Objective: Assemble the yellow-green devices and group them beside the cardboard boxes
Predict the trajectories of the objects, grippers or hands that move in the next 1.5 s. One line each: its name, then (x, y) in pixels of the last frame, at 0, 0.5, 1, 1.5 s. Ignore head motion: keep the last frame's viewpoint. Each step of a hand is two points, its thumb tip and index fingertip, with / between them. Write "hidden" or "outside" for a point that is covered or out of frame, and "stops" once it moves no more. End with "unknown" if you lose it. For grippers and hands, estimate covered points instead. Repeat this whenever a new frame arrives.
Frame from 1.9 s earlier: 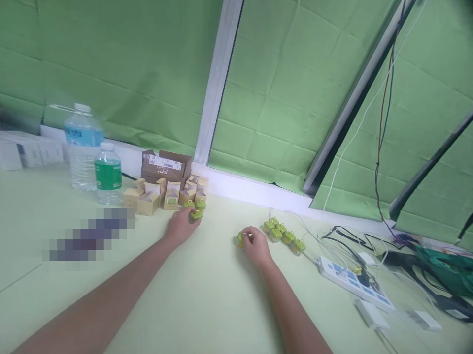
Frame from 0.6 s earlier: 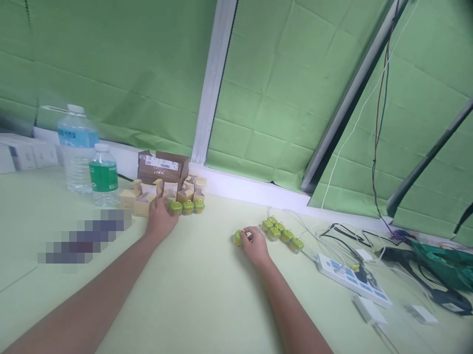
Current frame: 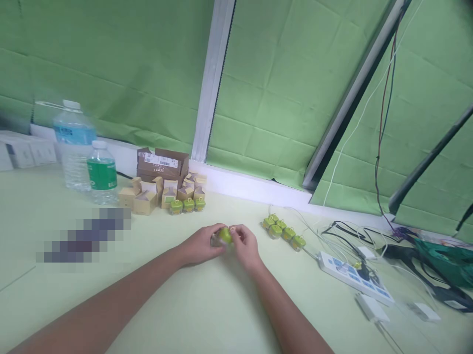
yellow-green device cap: (225, 235) (241, 230) (228, 237) (226, 240)
clear plastic device base: (218, 239) (209, 231) (208, 230) (206, 229)
white device insert: hidden (239, 236) (227, 246) (226, 249)
left hand: (224, 249)/(228, 231) (216, 235)/(215, 221) (220, 249)/(236, 233) (218, 253)/(235, 238)
right hand: (233, 230)/(230, 232) (240, 228)/(241, 228) (224, 241)/(222, 236) (222, 244)/(222, 242)

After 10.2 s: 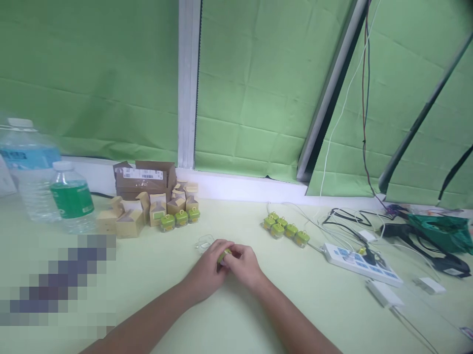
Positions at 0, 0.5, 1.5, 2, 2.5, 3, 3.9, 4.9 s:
yellow-green device cap: (223, 257) (223, 258) (219, 244) (222, 247) (218, 245) (227, 244) (230, 271) (230, 279)
left hand: (223, 266)/(238, 247) (225, 267)/(235, 252) (218, 237)/(223, 236) (222, 238)/(227, 242) (222, 239)/(227, 242) (228, 247)/(228, 243) (223, 273)/(222, 274) (225, 269)/(221, 270)
right hand: (227, 260)/(225, 262) (232, 256)/(229, 260) (225, 254)/(220, 247) (222, 253)/(221, 257) (221, 252)/(221, 256) (232, 242)/(230, 246) (226, 269)/(225, 259) (234, 283)/(232, 269)

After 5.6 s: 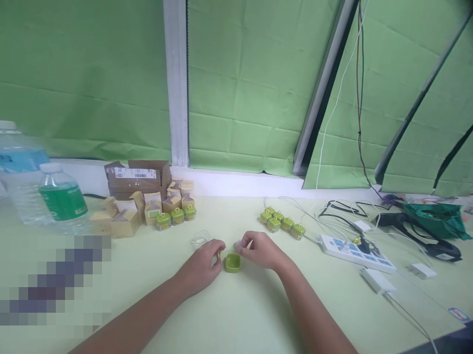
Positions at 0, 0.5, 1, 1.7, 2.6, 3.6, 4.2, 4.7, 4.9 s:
yellow-green device cap: (233, 263) (233, 263) (233, 263) (233, 263) (233, 263) (233, 263) (232, 261) (226, 258) (222, 259)
small gold metal clip: (220, 257) (219, 256) (220, 255) (220, 256) (221, 257) (226, 254) (242, 237) (227, 250) hidden
left hand: (216, 261)/(224, 255) (217, 260)/(225, 258) (220, 257)/(223, 255) (202, 250)/(202, 258) (216, 257)/(224, 257) (222, 257)/(223, 260) (234, 272)/(235, 247) (227, 269)/(232, 256) (227, 270)/(231, 260)
right hand: (239, 253)/(244, 251) (243, 246)/(243, 237) (244, 252)/(240, 242) (261, 236)/(254, 241) (246, 246)/(240, 250) (237, 250)/(232, 251) (242, 241)/(243, 242) (233, 253)/(229, 255) (233, 259)/(227, 263)

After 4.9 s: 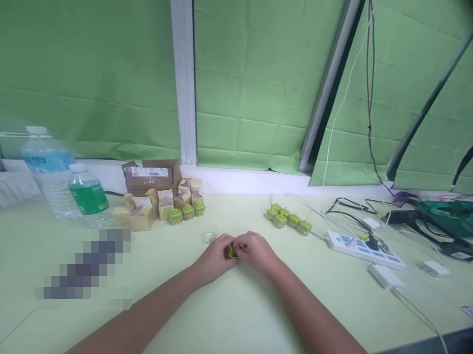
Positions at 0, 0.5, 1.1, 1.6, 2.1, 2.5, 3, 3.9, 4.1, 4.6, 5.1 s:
left hand: (236, 260)/(240, 252) (235, 261)/(239, 255) (236, 260)/(238, 257) (235, 258)/(240, 252) (242, 253)/(242, 238) (241, 254)/(242, 238) (239, 255)/(242, 238) (238, 256)/(243, 239) (238, 256)/(243, 238) (239, 255)/(244, 237) (235, 252)/(237, 236)
right hand: (242, 250)/(235, 255) (241, 253)/(236, 260) (241, 252)/(237, 262) (240, 246)/(233, 250) (233, 242)/(235, 239) (232, 245)/(235, 239) (234, 246)/(233, 240) (238, 250)/(232, 242) (238, 249)/(232, 242) (235, 245)/(232, 240) (248, 240)/(245, 235)

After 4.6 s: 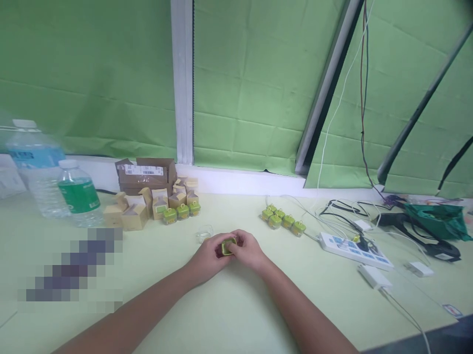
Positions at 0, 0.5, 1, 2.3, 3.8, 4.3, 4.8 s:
yellow-green device cap: (228, 247) (224, 244) (224, 246) (222, 233) (220, 242) stops
white device insert: hidden (241, 235) (228, 237) (231, 232) (226, 237) stops
left hand: (233, 255)/(238, 238) (229, 252)/(231, 237) (232, 253)/(233, 241) (226, 237)/(230, 235) (223, 234)/(230, 237) stops
right hand: (229, 246)/(227, 241) (242, 241)/(239, 235) (226, 240)/(225, 236) (228, 236)/(226, 233) (223, 240)/(224, 235) (221, 242)/(228, 234) (230, 238)/(231, 230)

